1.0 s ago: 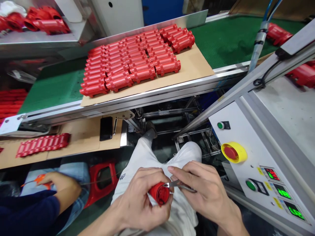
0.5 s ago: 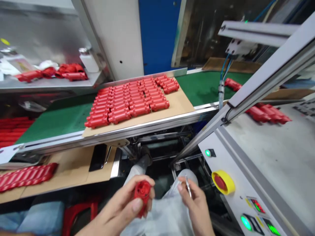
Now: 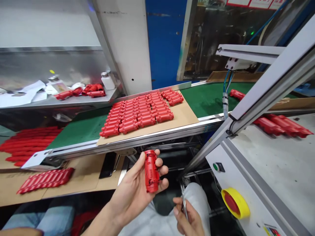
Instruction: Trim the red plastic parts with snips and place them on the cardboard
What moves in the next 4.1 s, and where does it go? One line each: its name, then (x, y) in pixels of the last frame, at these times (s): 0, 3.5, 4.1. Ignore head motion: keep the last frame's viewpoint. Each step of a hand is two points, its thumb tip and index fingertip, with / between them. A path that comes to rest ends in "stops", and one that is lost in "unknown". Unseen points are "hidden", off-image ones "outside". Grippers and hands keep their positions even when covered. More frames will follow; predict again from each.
red plastic cylindrical part: (152, 172) (164, 155) (141, 203)
metal snips: (184, 203) (186, 190) (168, 211)
left hand: (146, 153)/(158, 151) (171, 155)/(173, 143) (153, 201)/(152, 183)
right hand: (175, 207)/(174, 200) (183, 198)/(179, 176) (178, 214)/(170, 190)

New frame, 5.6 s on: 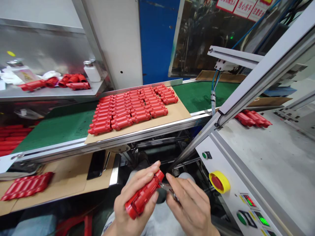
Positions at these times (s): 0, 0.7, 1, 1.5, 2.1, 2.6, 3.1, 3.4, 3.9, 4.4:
red plastic cylindrical part: (145, 195) (147, 200) (148, 205) (149, 206) (147, 202) (150, 204) (149, 204) (146, 199) (150, 204) (150, 202)
metal snips: (169, 189) (174, 193) (174, 195) (172, 194) (181, 188) (171, 193) (172, 193) (182, 190) (175, 193) (173, 190)
left hand: (156, 190)/(155, 175) (159, 194)/(160, 178) (156, 197)/(159, 185) (154, 195)/(160, 186) (153, 193)/(155, 182) (154, 194)/(160, 184) (153, 192)/(159, 184) (153, 192)/(155, 179) (156, 197)/(160, 183) (156, 196)/(163, 185)
right hand: (172, 191)/(167, 179) (179, 193)/(174, 176) (180, 195)/(173, 178) (174, 195)/(170, 180) (178, 192)/(174, 177) (172, 196)/(168, 177) (171, 194)/(168, 176) (175, 194)/(170, 180) (179, 194)/(172, 175) (175, 194)/(168, 176)

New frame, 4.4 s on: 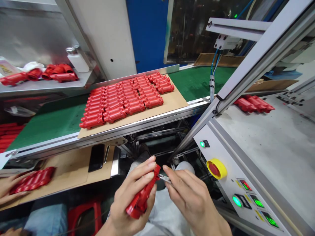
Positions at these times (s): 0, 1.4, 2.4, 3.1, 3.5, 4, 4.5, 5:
red plastic cylindrical part: (144, 192) (148, 193) (156, 188) (155, 185) (153, 190) (155, 190) stops
metal snips: (167, 179) (166, 187) (168, 201) (184, 183) (171, 185) (169, 183) stops
left hand: (150, 185)/(155, 176) (150, 182)/(148, 191) (155, 180)/(157, 185) (160, 185)/(165, 171) (162, 188)/(160, 195) (158, 189)/(163, 186) (159, 189)/(164, 186) (162, 190)/(165, 188)
right hand: (169, 183)/(162, 166) (151, 190)/(146, 188) (170, 188)/(163, 181) (174, 184)/(173, 164) (180, 183)/(169, 164) (176, 182)/(169, 164) (179, 181)/(171, 165) (182, 181)/(172, 165)

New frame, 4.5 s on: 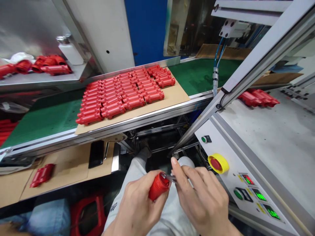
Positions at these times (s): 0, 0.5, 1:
left hand: (162, 185)/(166, 182) (164, 186)/(167, 184) (166, 184)/(166, 188)

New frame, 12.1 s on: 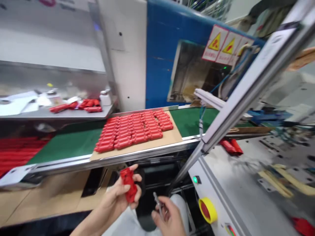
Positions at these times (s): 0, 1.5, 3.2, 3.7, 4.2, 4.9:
red plastic cylindrical part: (129, 185) (114, 226) (116, 233) (115, 234) outside (115, 235)
metal snips: (158, 205) (136, 212) (138, 216) (135, 216) (134, 219) (138, 216)
left hand: (129, 185)/(135, 168) (122, 221)/(111, 234) (124, 226)/outside (119, 233)/outside (120, 227)/outside (122, 230)/outside
right hand: (153, 210)/(154, 199) (141, 215)/(136, 200) (145, 217)/(139, 199) (135, 221)/(131, 205) (135, 221)/(131, 208) (141, 216)/(138, 200)

